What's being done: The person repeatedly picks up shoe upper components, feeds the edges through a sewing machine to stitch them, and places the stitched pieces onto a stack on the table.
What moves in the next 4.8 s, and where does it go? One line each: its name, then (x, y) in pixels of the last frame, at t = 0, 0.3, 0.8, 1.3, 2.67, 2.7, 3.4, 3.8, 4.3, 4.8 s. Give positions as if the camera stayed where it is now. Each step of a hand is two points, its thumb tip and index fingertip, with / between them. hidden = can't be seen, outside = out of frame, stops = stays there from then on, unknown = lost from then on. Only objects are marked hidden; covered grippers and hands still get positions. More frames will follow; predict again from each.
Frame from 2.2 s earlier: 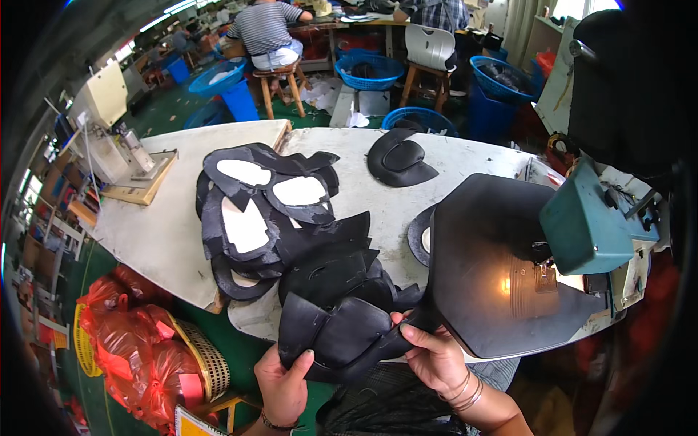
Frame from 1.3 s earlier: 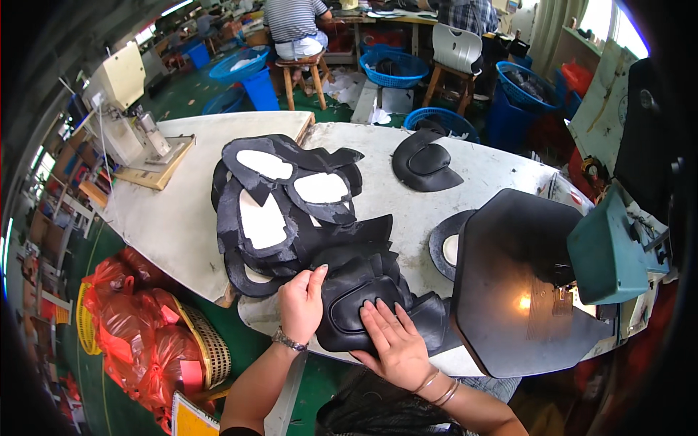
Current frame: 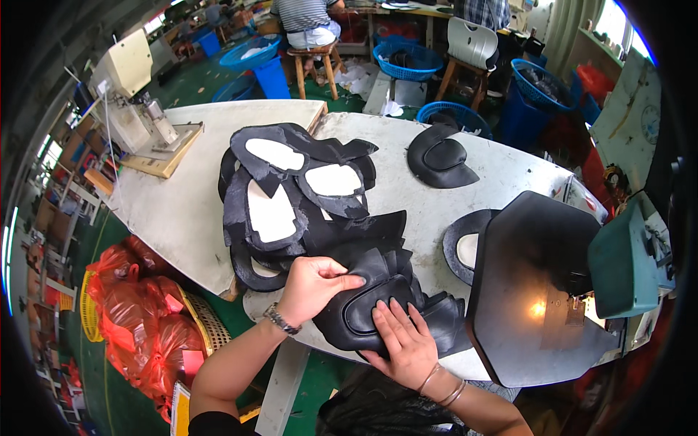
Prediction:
black shoe upper with white insert: (333, 182) (333, 182) (333, 182) (338, 180) (472, 429) (486, 422) (535, 336) (520, 333) (527, 325) (532, 331)
left hand: (359, 282)/(354, 276) (338, 290)/(350, 264) (315, 229)/(323, 216) (321, 191)/(338, 189) (463, 406)/(449, 383) (477, 394)/(459, 369) (560, 244)/(563, 214) (519, 235)/(524, 238) (537, 235)/(543, 197) (492, 356)/(529, 321)
right hand: (366, 350)/(377, 311) (366, 352)/(377, 311) (365, 349)/(377, 309) (365, 353)/(376, 310) (507, 409)/(523, 388) (524, 399)/(543, 381) (531, 355)/(558, 311) (546, 332)/(556, 319) (535, 344)/(544, 322) (537, 341)/(548, 325)

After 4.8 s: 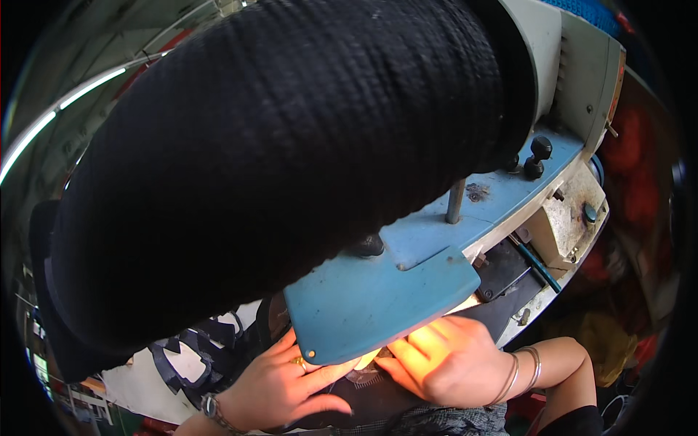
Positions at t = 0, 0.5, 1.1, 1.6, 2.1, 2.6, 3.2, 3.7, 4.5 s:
black shoe upper with white insert: (358, 371) (359, 371) (344, 373) (343, 373) (351, 375) (336, 375) (363, 375) stops
left hand: (347, 400)/(358, 359) (331, 362)/(360, 348) (338, 361)/(357, 340) (334, 356)/(355, 347) (327, 370)/(361, 353) (358, 382)/(377, 347) (384, 387)/(377, 337) (346, 378)/(354, 345) (360, 370)/(363, 337)
right hand: (391, 367)/(391, 349) (395, 370)/(401, 343) (379, 393)/(394, 342) (379, 397)/(391, 336) (382, 396)/(396, 336) (381, 399)/(395, 340) (384, 398)/(396, 341) (386, 394)/(397, 336) (389, 378)/(399, 339)

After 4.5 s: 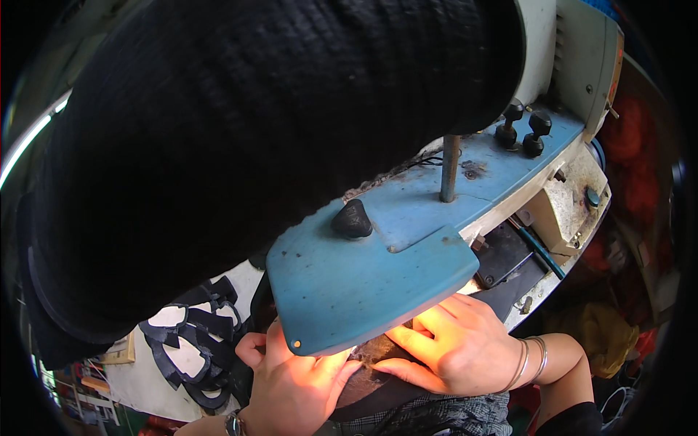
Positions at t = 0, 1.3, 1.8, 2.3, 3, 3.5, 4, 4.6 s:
black shoe upper with white insert: (358, 365) (300, 394) (220, 424) (203, 426) (176, 429) outside stops
black shoe upper with white insert: (166, 316) (166, 316) (166, 316) (166, 316) (166, 316) (166, 320) (167, 312) (210, 409)
left hand: (357, 362)/(360, 327) (395, 370)/(373, 330) (368, 405)/(345, 366) (357, 433)/(341, 398) (267, 428)/(253, 411) (187, 332)/(175, 312) (174, 310)/(172, 307) (258, 421)/(235, 404)
right hand: (387, 370)/(397, 329) (417, 338)/(408, 321) (391, 384)/(383, 371) (387, 403)/(357, 374) (324, 396)/(314, 374) (389, 373)/(393, 359) (247, 382)/(228, 360) (230, 386)/(223, 381)

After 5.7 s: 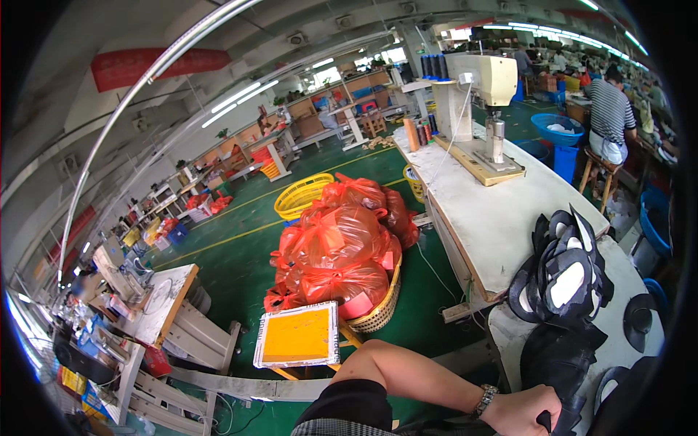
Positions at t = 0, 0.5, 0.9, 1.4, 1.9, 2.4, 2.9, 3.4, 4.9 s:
black shoe upper with white insert: (548, 421) outside hidden hidden hidden hidden hidden hidden hidden

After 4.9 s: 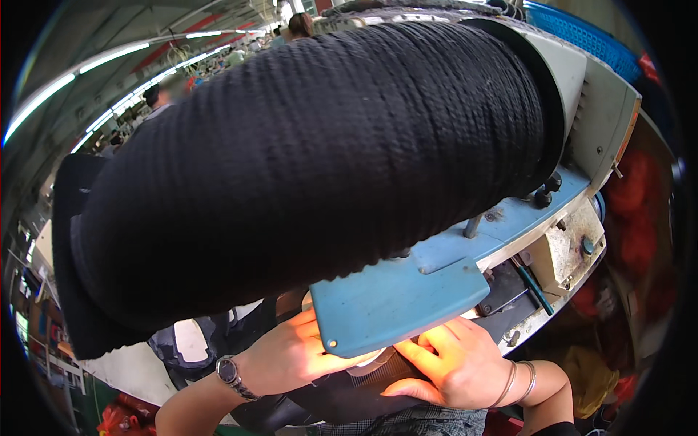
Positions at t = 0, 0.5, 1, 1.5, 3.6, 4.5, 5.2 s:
black shoe upper with white insert: (360, 360) (350, 364) (345, 366) (355, 366) (360, 371) (364, 369) (336, 351)
left hand: (345, 359)/(376, 348) (343, 353)/(361, 335) (346, 353)/(362, 337) (345, 364)/(364, 350) (356, 378)/(360, 343) (385, 374)/(376, 341) (377, 371)/(368, 336)
right hand: (387, 395)/(397, 341) (380, 403)/(392, 344) (379, 405)/(386, 341) (381, 401)/(389, 343) (389, 387)/(399, 343) (411, 358)/(414, 338) (394, 359)/(389, 340)

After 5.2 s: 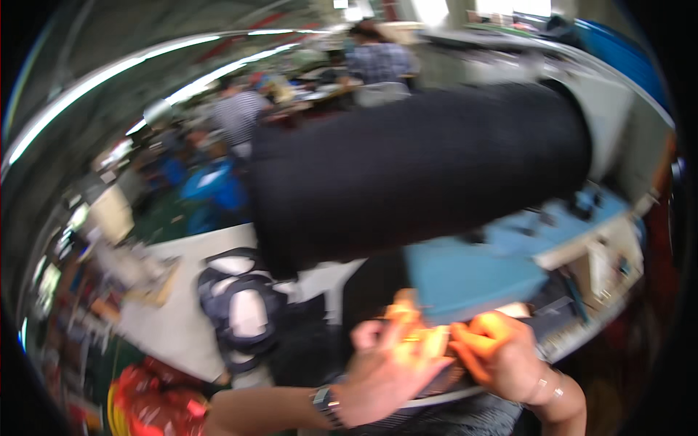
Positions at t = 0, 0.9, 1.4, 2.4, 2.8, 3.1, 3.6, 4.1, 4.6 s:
black shoe upper with white insert: (409, 338) (374, 384) (376, 376) (304, 398) outside (311, 392) (307, 351) stops
black shoe upper with white insert: (248, 315) (248, 315) (248, 315) (248, 315) (248, 315) (248, 315) (257, 312) (224, 327) (314, 427)
left hand: (440, 363)/(441, 328) (423, 422)/(416, 372) (410, 435)/(406, 386) (292, 415)/(287, 397) outside/(343, 435) (303, 393)/(306, 378) (260, 281)/(258, 255) (193, 303)/(186, 307) outside/(292, 390)
right hand: (458, 353)/(459, 334) (437, 393)/(434, 375) (423, 406)/(435, 363) (355, 390)/(354, 372) outside/(338, 435) (394, 395)/(386, 391) (351, 403)/(333, 382) (321, 408)/(316, 367) (320, 417)/(318, 414)

